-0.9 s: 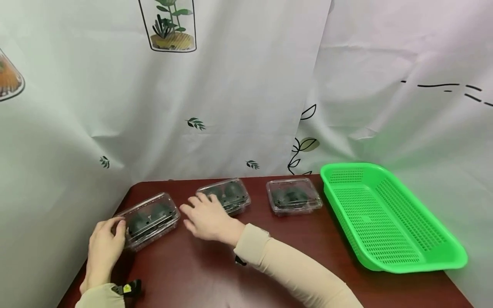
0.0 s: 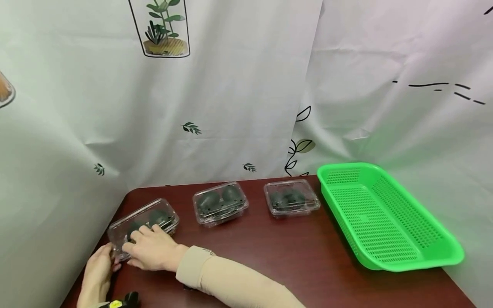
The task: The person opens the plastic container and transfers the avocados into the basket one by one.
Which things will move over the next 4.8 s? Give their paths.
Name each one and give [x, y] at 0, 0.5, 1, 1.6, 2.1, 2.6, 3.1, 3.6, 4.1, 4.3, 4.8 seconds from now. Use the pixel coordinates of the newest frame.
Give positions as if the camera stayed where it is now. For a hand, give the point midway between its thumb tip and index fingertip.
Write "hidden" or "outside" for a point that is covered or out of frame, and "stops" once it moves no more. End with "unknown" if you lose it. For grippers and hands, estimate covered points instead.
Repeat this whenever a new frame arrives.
right hand: [122, 261] [112, 259] [108, 266] [110, 261] [109, 257] [110, 254] [155, 237] [161, 233] [154, 236] [154, 234] [150, 217]

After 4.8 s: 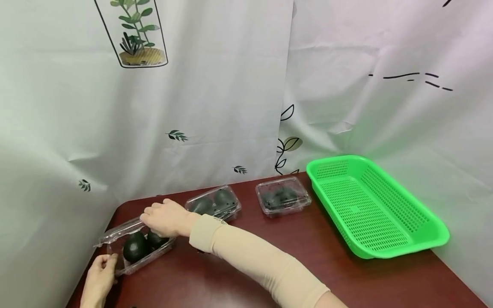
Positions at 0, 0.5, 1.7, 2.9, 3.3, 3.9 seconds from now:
clear plastic clamshell container: [140, 248] [143, 244] [143, 245] [144, 242] stops
right hand: [142, 228] [133, 211] [130, 193] [116, 251] [116, 260] [114, 260]

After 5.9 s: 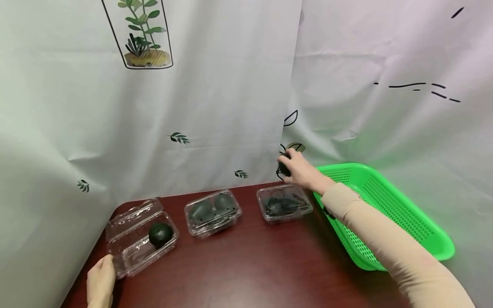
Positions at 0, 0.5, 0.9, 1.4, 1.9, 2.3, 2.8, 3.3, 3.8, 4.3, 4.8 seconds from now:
dark green avocado: [286, 165] [319, 172] [329, 179] [328, 189] stops
right hand: [277, 170] [312, 173] [323, 182] [323, 192] [322, 191] [323, 189] [315, 175] [267, 168] [214, 184] [169, 207] [141, 227]

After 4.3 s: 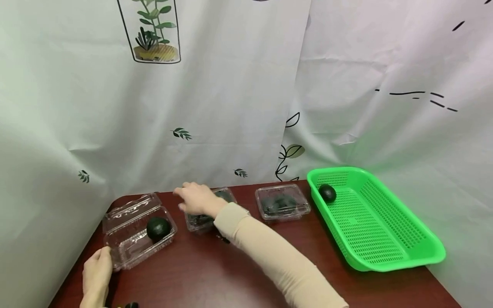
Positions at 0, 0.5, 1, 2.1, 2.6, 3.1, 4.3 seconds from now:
dark green avocado: [158, 228] [157, 229] hidden [153, 232] [152, 232] [158, 223] [265, 171]
right hand: [170, 202] [141, 221] [131, 239] [133, 240] [133, 238] [142, 229] [255, 175]

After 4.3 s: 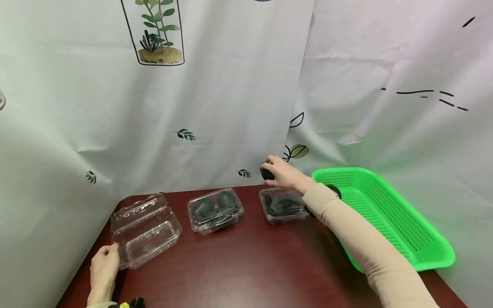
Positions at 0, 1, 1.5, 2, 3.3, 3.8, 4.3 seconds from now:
dark green avocado: [269, 172] [343, 172] [354, 185] [356, 191] [360, 194] stops
left hand: [108, 250] [107, 250] [108, 250] [107, 250] [101, 234] [164, 206] [182, 198]
right hand: [259, 176] [336, 172] [347, 184] [350, 189] [332, 170] [280, 172] [225, 199]

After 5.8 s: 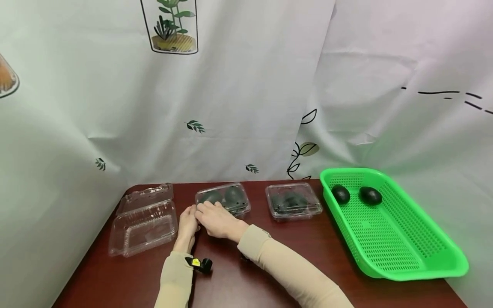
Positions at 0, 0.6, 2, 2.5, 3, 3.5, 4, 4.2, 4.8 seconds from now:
right hand: [196, 222] [196, 222] [216, 220] [235, 213] [233, 202] [228, 177] [223, 161] [225, 160] [221, 162]

